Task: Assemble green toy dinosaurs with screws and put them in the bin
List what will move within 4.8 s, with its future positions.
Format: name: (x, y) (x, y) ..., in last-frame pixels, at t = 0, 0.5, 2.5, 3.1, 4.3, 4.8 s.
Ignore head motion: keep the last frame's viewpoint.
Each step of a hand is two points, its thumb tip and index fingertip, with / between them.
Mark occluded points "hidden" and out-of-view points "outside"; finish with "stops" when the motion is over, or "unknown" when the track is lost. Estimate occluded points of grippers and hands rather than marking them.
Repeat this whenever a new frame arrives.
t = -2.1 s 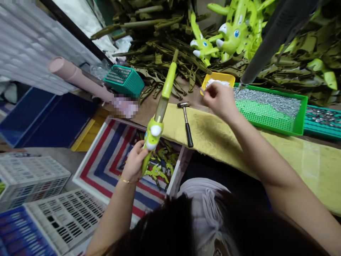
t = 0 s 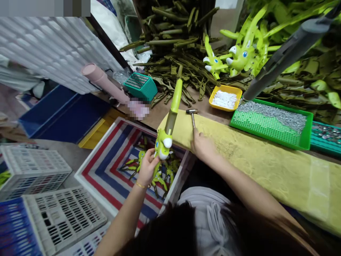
assembled green dinosaur toy: (165, 142) (157, 168) (157, 173) hidden hidden hidden
small black-handled hammer: (193, 123) (194, 125) (203, 128) (193, 123) hidden hidden
left hand: (161, 156)/(157, 151) (152, 182)/(146, 174) (155, 177)/(152, 178) (174, 118)/(171, 110) unknown
right hand: (192, 142)/(191, 132) (202, 143)/(198, 131) (212, 145)/(213, 133) (189, 140)/(186, 133) unknown

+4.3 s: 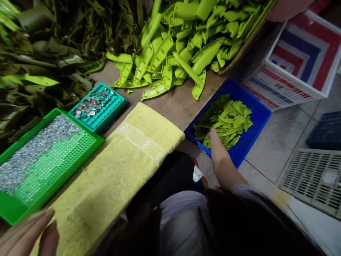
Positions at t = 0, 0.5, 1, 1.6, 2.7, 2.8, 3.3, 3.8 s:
hollow green dinosaur shell half: hidden hidden hidden (120, 158) (89, 170) (91, 170) (96, 164) (94, 165)

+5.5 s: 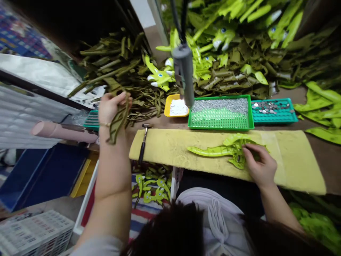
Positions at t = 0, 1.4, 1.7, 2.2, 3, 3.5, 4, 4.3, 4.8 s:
hollow green dinosaur shell half: (234, 149) (235, 152) (233, 147) (232, 144) (230, 148) (231, 146) (241, 147) (242, 146) (240, 145)
long olive plastic limb: (118, 119) (193, 145) (190, 142) (190, 139) (197, 142) (197, 142) (203, 142) (201, 142) (198, 143)
left hand: (126, 90)/(124, 92) (216, 155)/(217, 141) (219, 154)/(225, 144) (220, 152)/(225, 144) (196, 141)/(189, 135) (188, 136)/(180, 134) (235, 159)/(232, 156) (232, 152)/(227, 147) (232, 160)/(230, 155)
right hand: (243, 150)/(244, 147) (235, 148)/(233, 145) (234, 148)/(230, 142) (234, 148)/(231, 143) (234, 149)/(232, 143) (234, 149)/(232, 142) (234, 163)/(236, 151) (234, 157)/(232, 154) (235, 155)/(235, 156)

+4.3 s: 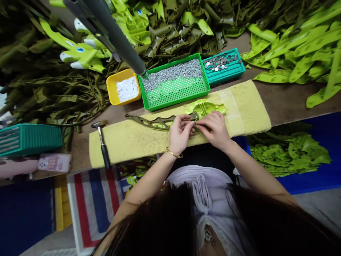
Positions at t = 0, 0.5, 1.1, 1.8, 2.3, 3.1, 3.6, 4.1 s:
left hand: (194, 122)/(189, 119) (197, 129)/(195, 125) (197, 131)/(197, 125) (204, 123)/(198, 128) (201, 123)/(198, 126) stops
right hand: (197, 126)/(196, 124) (200, 124)/(200, 125) (198, 122)/(203, 125) (207, 124)/(211, 120) (206, 129)/(206, 127) stops

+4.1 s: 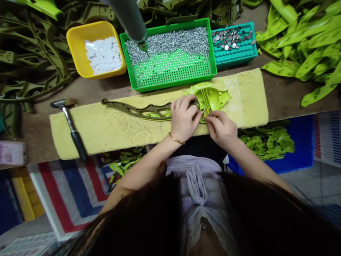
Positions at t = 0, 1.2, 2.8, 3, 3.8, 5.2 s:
hollow green dinosaur shell half: (205, 100) (206, 98) (196, 109) (196, 109) (196, 109) (188, 111)
green dinosaur shell half with blue eye: hidden hidden hidden hidden (198, 85) (190, 101)
right hand: (209, 121)/(205, 118) (207, 119)/(206, 119) (250, 59)/(250, 63) (179, 112)/(180, 84) (211, 105)/(210, 68) (216, 91)/(213, 108)

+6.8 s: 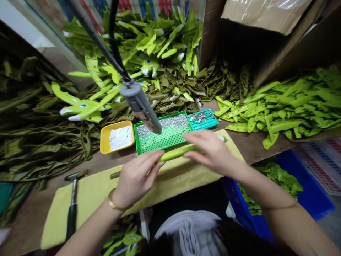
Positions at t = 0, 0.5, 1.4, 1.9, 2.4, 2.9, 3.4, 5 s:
hollow green dinosaur shell half: (205, 148) (181, 176) (195, 170) (190, 170) (186, 164) (181, 154) (182, 152) (188, 161)
long olive plastic limb: (118, 174) (119, 174) (128, 182) (130, 179) (128, 180) (106, 182) (97, 189) (107, 189)
green dinosaur shell half with blue eye: (200, 144) (177, 167) (191, 161) (187, 162) (184, 157) (181, 150) (181, 147) (189, 148)
long olive plastic limb: hidden hidden (262, 108) (256, 127) (246, 117) (220, 101) (213, 102) (233, 108)
left hand: (158, 165)/(166, 153) (157, 178)/(160, 162) (197, 172)/(188, 158) (196, 172)/(188, 156) (192, 165)/(183, 149) (185, 158)/(184, 146) (185, 154)/(182, 143) (195, 155)/(191, 143)
right hand: (190, 141)/(185, 130) (266, 80)/(268, 75) (217, 147)/(213, 143) (214, 153)/(206, 148) (209, 147)/(200, 145) (204, 122)/(203, 117) unknown

